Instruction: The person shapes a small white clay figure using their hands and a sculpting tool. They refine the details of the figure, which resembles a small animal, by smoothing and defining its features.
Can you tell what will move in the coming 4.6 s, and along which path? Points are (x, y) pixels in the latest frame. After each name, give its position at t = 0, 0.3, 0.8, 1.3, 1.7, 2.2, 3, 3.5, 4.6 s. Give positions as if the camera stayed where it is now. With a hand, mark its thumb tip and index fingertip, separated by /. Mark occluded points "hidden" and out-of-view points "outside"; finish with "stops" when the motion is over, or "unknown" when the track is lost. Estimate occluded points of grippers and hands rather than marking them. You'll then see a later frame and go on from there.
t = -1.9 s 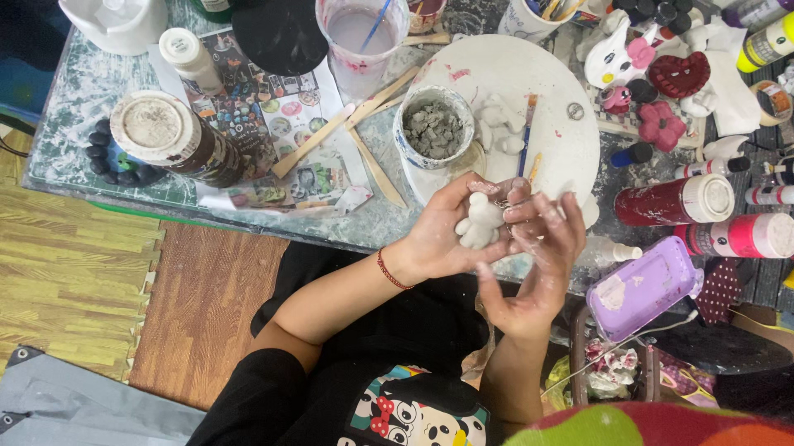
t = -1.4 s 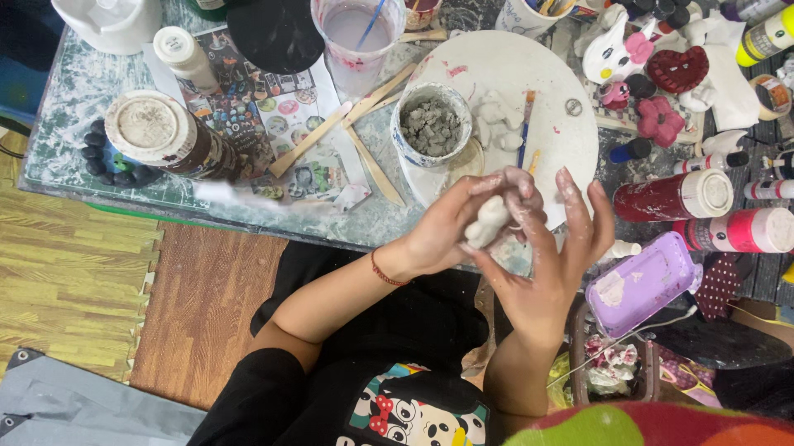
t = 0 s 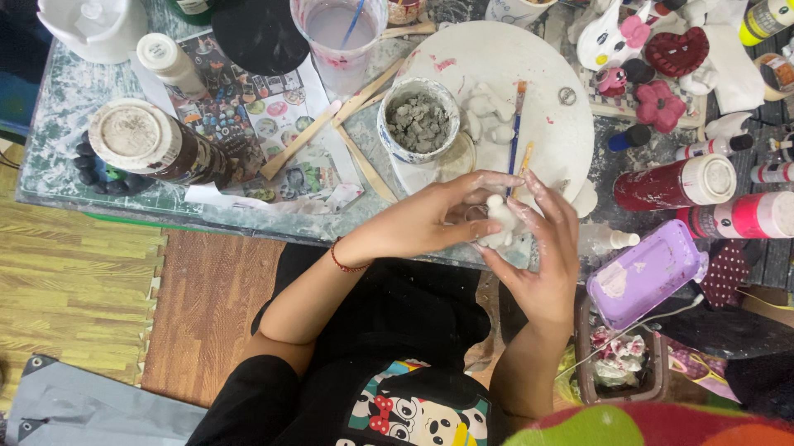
small white clay animal figure: (499, 221) (481, 192) (475, 195) (483, 208) (480, 200) (469, 199) (460, 208) stops
yellow sculpting tool: (526, 159) (526, 159) (526, 159) (546, 164) (570, 208) (551, 286) (495, 315) (494, 313) (511, 314)
left hand: (497, 232)/(521, 181) (470, 206)/(492, 156) (475, 212)/(464, 168) (485, 217)/(507, 181) (480, 210)/(487, 177) (482, 223)/(472, 166) (477, 231)/(465, 179) (481, 238)/(471, 188) (475, 231)/(475, 186)
right hand: (479, 246)/(514, 201) (525, 217)/(546, 187) (517, 190)/(534, 179) (534, 178)/(546, 175) (578, 221)/(588, 217) (565, 269)/(578, 263) (495, 258)/(528, 261) stops

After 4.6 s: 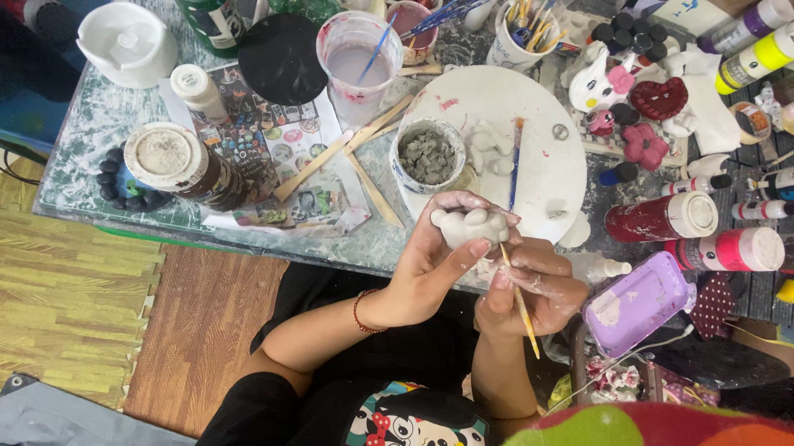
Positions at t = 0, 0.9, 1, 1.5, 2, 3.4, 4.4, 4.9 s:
small white clay animal figure: (470, 228) (468, 231) (468, 231) (472, 235) (484, 210) (487, 254) stops
yellow sculpting tool: (520, 301) (506, 298) (505, 298) (523, 304) (628, 322) (545, 317) (544, 313) (554, 313)
left hand: (482, 247)/(481, 206) (483, 249)/(477, 211) (482, 250)/(477, 211) (485, 257)/(480, 217) (488, 222)/(495, 193) (499, 265)/(493, 226) (500, 263)/(482, 226) (501, 262)/(481, 227)
right hand: (501, 273)/(532, 272) (490, 270)/(519, 269) (490, 267)/(518, 268) (509, 289)/(535, 275) (620, 281)/(660, 283) (539, 307)/(567, 308) (541, 308)/(566, 308) (548, 304)/(573, 308)

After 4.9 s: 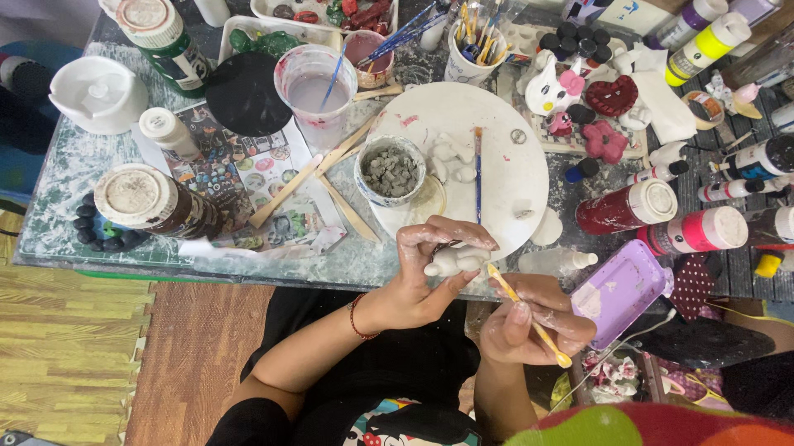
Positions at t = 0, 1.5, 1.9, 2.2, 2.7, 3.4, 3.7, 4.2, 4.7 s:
small white clay animal figure: (457, 261) (472, 232) (474, 230) (472, 231) (476, 237) (478, 255) (474, 261) (471, 267) (469, 279)
yellow sculpting tool: (528, 316) (573, 255) (556, 296) (571, 305) (611, 295) (571, 317) (535, 329) (525, 324) (524, 336)
small clear spray bottle: (556, 261) (535, 297) (514, 292) (525, 295) (562, 288) (561, 264) stops
left hand: (474, 271)/(448, 238) (469, 232)/(479, 207) (470, 231)/(482, 207) (470, 232)/(481, 206) (485, 250)/(485, 211) (483, 271)/(476, 213) (486, 280)/(473, 221) (486, 283)/(470, 236) (485, 283)/(465, 267)
right hand: (521, 308)/(547, 310) (528, 300)/(590, 238) (493, 288)/(528, 270) (502, 287)/(539, 276) (549, 279)/(609, 272) (569, 376)/(571, 333) (542, 327)/(562, 316) (527, 323)/(552, 316) (522, 331)/(542, 323)

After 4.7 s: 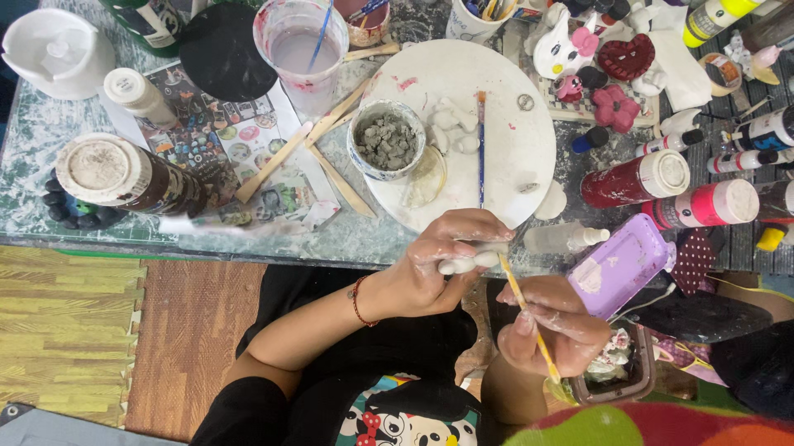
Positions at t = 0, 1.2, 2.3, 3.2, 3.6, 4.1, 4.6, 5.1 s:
small white clay animal figure: (471, 259) (471, 247) (471, 233) (464, 227) (470, 225) (475, 233) stops
yellow sculpting tool: (527, 316) (537, 277) (525, 287) (511, 278) (529, 293) (530, 289) (521, 281) (527, 295)
left hand: (487, 261)/(468, 248) (483, 243)/(475, 238) (485, 251)/(467, 179) (477, 241)/(459, 197) (482, 241)/(461, 177) (488, 250)/(472, 187) (491, 258)/(478, 199) (490, 252)/(477, 188)
right hand: (525, 311)/(547, 303) (543, 265)/(555, 267) (524, 288)/(547, 283) (506, 272)/(532, 275) (529, 292)/(551, 287) (527, 280)/(547, 280) (520, 279)/(544, 279) (528, 285)/(546, 287)

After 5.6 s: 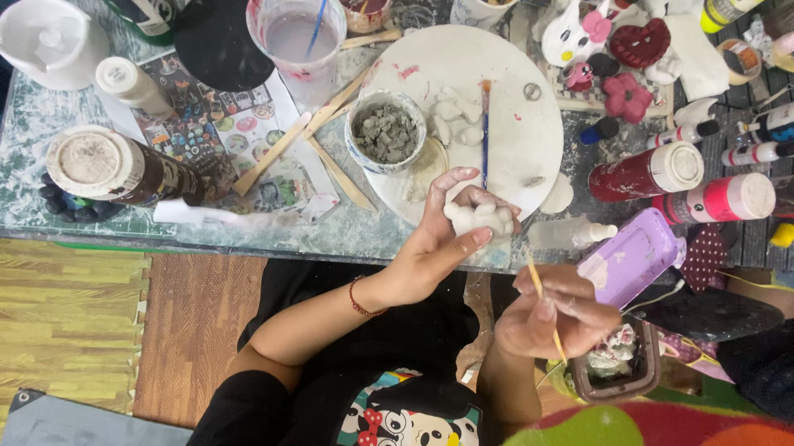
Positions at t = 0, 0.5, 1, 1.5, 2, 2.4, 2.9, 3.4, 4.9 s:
small white clay animal figure: (479, 221) (488, 234) (479, 220) (466, 204) (480, 201) (481, 205) (483, 204) (469, 183) (446, 177)
yellow sculpting tool: (545, 305) (548, 315) (530, 304) (611, 318) (561, 303) (521, 291) (534, 288) (554, 238) (504, 138)
small clear spray bottle: (569, 234) (569, 234) (569, 234) (569, 234) (550, 250) (519, 263) (536, 265) (564, 230) hidden
blue-handled flat paintbrush: (485, 138) (485, 138) (485, 138) (485, 138) (485, 138) (485, 138) (485, 138) (485, 138) (579, 218)
left hand: (485, 238)/(478, 172) (496, 255)/(488, 183) (487, 238)/(476, 170) (489, 226)/(477, 164) (472, 206)/(488, 165) (462, 192)/(485, 164) (467, 190)/(490, 166) (458, 189)/(476, 147) (455, 187)/(449, 136)
right hand: (547, 301)/(565, 289) (549, 310)/(567, 306) (525, 302)/(545, 294) (619, 285)/(639, 287) (532, 243)/(605, 231) (492, 256)/(538, 241) (508, 254)/(553, 248) (539, 217)/(608, 212) (573, 240)/(582, 223)

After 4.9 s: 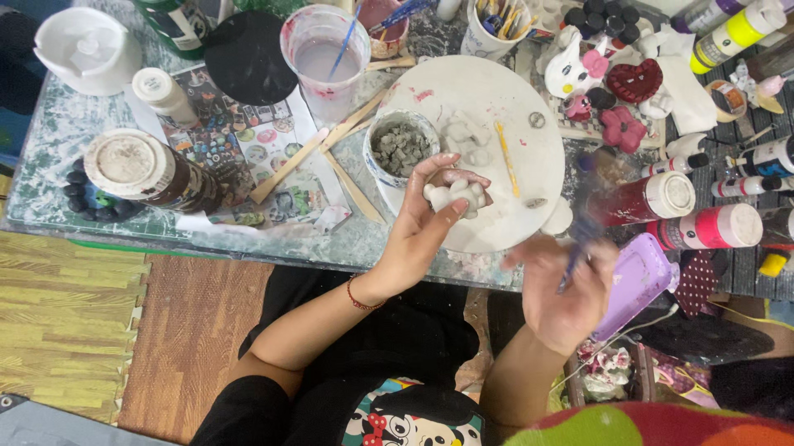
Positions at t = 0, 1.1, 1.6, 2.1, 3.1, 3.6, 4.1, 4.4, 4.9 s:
blue-handled flat paintbrush: (579, 238) (535, 282) (534, 276) (536, 276) (539, 266) (544, 269) (533, 282) (532, 290) (547, 298)
left hand: (463, 206)/(457, 159) (458, 203)/(442, 158) (456, 199)/(440, 156) (459, 196)/(448, 155) (459, 196)/(451, 157) (455, 197)/(446, 158) (455, 202)/(442, 160) (458, 205)/(443, 161) (462, 214)/(443, 167)
right hand: (573, 259)/(581, 244) (546, 289)/(546, 268) (548, 283)/(521, 264) (545, 283)/(530, 256) (547, 262)/(537, 248) (556, 274)/(555, 257) (539, 286)/(536, 268) (539, 290)/(535, 272) (560, 299)/(554, 282)

